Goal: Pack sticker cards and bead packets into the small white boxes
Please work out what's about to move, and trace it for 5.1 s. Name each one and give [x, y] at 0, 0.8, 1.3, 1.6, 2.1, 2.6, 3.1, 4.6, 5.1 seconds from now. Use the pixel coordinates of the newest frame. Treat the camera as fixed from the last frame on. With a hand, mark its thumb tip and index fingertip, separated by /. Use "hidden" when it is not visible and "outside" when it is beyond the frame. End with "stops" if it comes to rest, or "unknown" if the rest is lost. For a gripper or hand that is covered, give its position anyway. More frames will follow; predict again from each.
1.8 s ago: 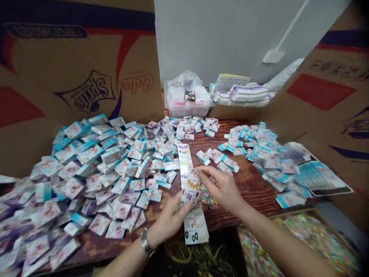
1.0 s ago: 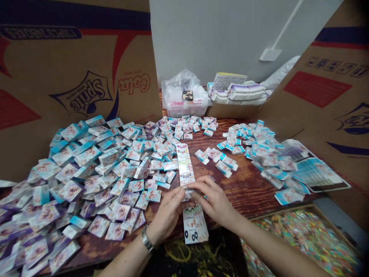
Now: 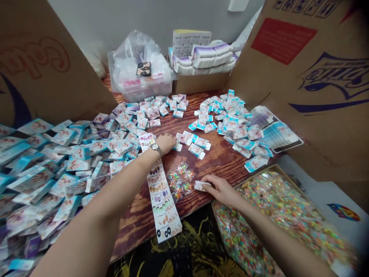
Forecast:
nail sticker strip: [201, 185] [199, 185] [145, 194] hidden hidden hidden hidden hidden hidden
small white and blue box: [177, 145] [153, 172] [136, 200] [131, 207] [136, 202] [136, 200] [131, 201] [129, 207] [60, 133]
colorful bead packet: hidden hidden hidden hidden [141, 199] [143, 192] hidden hidden hidden
left hand: [173, 142]/[174, 143] [149, 179]/[151, 164] [136, 206]/[138, 190] [137, 212]/[140, 196] [136, 210]/[136, 192] [138, 206]/[138, 188] [137, 204]/[134, 186] [139, 202]/[124, 183] [71, 142]/[37, 112]
right hand: [205, 180]/[203, 182] [199, 185]/[205, 188] [152, 195]/[147, 196] [146, 211]/[148, 211] [149, 196]/[137, 197] [145, 194]/[146, 185] [145, 200]/[138, 193] [142, 210]/[124, 203] [151, 172]/[141, 160]

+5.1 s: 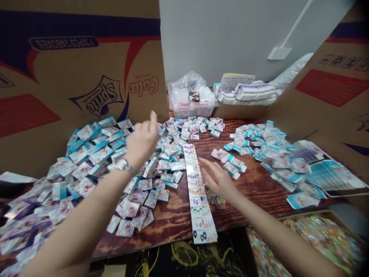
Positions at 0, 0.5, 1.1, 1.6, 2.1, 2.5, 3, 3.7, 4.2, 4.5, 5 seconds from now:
nail sticker strip: hidden hidden [197, 193] [198, 186] [199, 190] [194, 176] [189, 197] [189, 188] [194, 190] [202, 185] [221, 195]
left hand: [159, 137]/[152, 116] [196, 210]/[199, 192] [194, 209]/[197, 202] [194, 192]/[193, 187] [196, 186]/[193, 197] [192, 185]/[187, 176] [181, 173]/[195, 180] [192, 199]/[194, 187] [191, 191]/[197, 191] [195, 200]/[196, 188] [225, 201]/[224, 194]
right hand: [203, 173]/[197, 161] [195, 189]/[190, 171] [200, 180]/[194, 175] [207, 175]/[198, 172] [205, 170]/[198, 169] [219, 142]/[211, 137] [205, 219]/[191, 217] [198, 202]/[185, 196] [195, 192]/[193, 180] [210, 180]/[210, 184] [224, 197]/[223, 199]

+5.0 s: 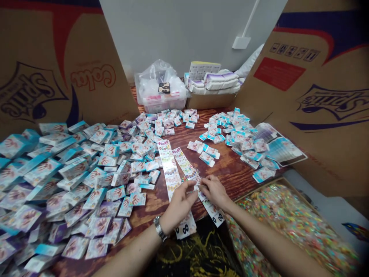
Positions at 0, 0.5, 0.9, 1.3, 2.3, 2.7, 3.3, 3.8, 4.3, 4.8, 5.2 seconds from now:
nail sticker strip: [197, 185] [203, 179] [206, 187] [186, 207] [207, 175] [206, 175] [207, 170] [202, 177] [201, 175] [188, 179] [171, 189]
small white and purple box: [195, 146] [195, 146] [195, 146] [195, 146] [198, 146] [182, 160] [166, 180] [165, 182] [168, 185] [171, 188] [165, 195]
nail sticker strip: [195, 181] [207, 182] [197, 178] [175, 184] [163, 170] stops
left hand: [199, 192]/[198, 184] [202, 173]/[198, 167] [185, 153]/[182, 142] [163, 158]/[165, 150] [194, 153]/[194, 147] [180, 168]/[181, 156] [162, 189]/[164, 174] [160, 192]/[161, 177] [165, 195]/[164, 180] [168, 197]/[168, 182] [167, 201]/[167, 186]
right hand: [201, 186]/[200, 188] [208, 179]/[209, 183] [207, 189]/[206, 190] [185, 208]/[185, 211] [207, 174]/[205, 174] [205, 176]/[207, 176] [207, 170]/[205, 170] [203, 177]/[207, 178] [200, 176]/[202, 175] [192, 181]/[187, 177] [182, 199]/[173, 199]

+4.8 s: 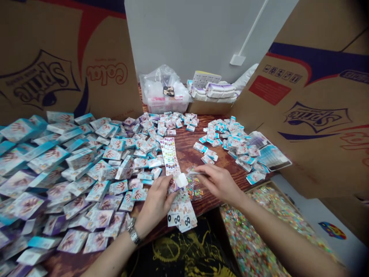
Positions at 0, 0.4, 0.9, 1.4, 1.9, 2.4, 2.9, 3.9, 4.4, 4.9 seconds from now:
nail sticker strip: [194, 173] [178, 182] hidden hidden hidden hidden hidden hidden hidden hidden
small white and purple box: [177, 182] [172, 188] [172, 187] [175, 186] [176, 186] [178, 182] [178, 183] [176, 186] [148, 165] hidden
left hand: [174, 191]/[174, 176] [173, 194]/[174, 180] [171, 193]/[173, 177] [173, 195]/[175, 178] [173, 193]/[175, 177] [174, 191]/[177, 174] [175, 194]/[179, 176] [173, 192]/[173, 172] [152, 171]/[151, 153] [156, 175]/[157, 160]
right hand: [198, 175]/[193, 172] [188, 191]/[180, 191] [183, 180]/[182, 177] [184, 186]/[181, 182] [186, 179]/[185, 172] [186, 180]/[186, 174] [185, 186]/[182, 185] [181, 184]/[173, 179] [179, 176]/[174, 162] [175, 176]/[169, 161]

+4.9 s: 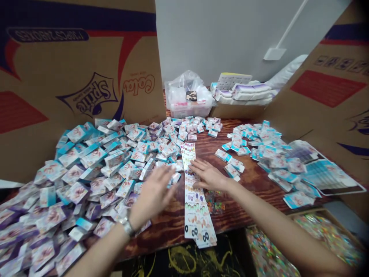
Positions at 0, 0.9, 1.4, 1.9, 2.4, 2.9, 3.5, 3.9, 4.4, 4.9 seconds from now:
nail sticker strip: [191, 189] [184, 207] [190, 194] [191, 196] [221, 190] [235, 192] [224, 191] [239, 175] [220, 180] hidden
small white and blue box: [232, 172] [232, 172] [232, 172] [232, 172] [232, 172] [233, 175] [214, 165] [211, 176] [212, 185] [213, 186]
left hand: [176, 183]/[177, 167] [182, 177]/[187, 179] [195, 201]/[198, 195] [188, 192]/[194, 197] [223, 191]/[220, 186] [233, 175]/[237, 175] [213, 171]/[215, 158] [209, 182]/[212, 169] [211, 193]/[215, 180] [211, 193]/[217, 177]
right hand: [194, 185]/[188, 168] [210, 237]/[191, 235] [201, 186]/[190, 179] [197, 201]/[191, 201] [228, 192]/[226, 195] [238, 192]/[236, 194] [225, 192]/[224, 189] [247, 179]/[240, 174] [229, 192]/[216, 190] [221, 185]/[222, 180]

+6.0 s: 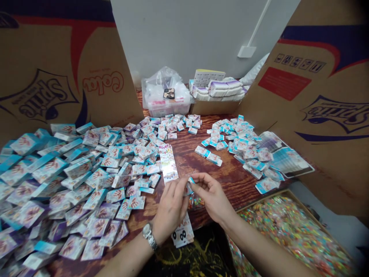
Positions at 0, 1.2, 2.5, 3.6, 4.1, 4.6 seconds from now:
nail sticker strip: hidden hidden [173, 192] [169, 198] [176, 190] [220, 85]
left hand: [184, 196]/[189, 178] [182, 193]/[181, 174] [166, 191]/[166, 178] [170, 186]/[165, 175] [169, 187]/[174, 180] [181, 198]/[183, 185]
right hand: [191, 184]/[191, 178] [191, 189]/[186, 178] [172, 183]/[166, 178] [173, 185]/[169, 176] [182, 174]/[179, 173] [244, 93]/[241, 78]

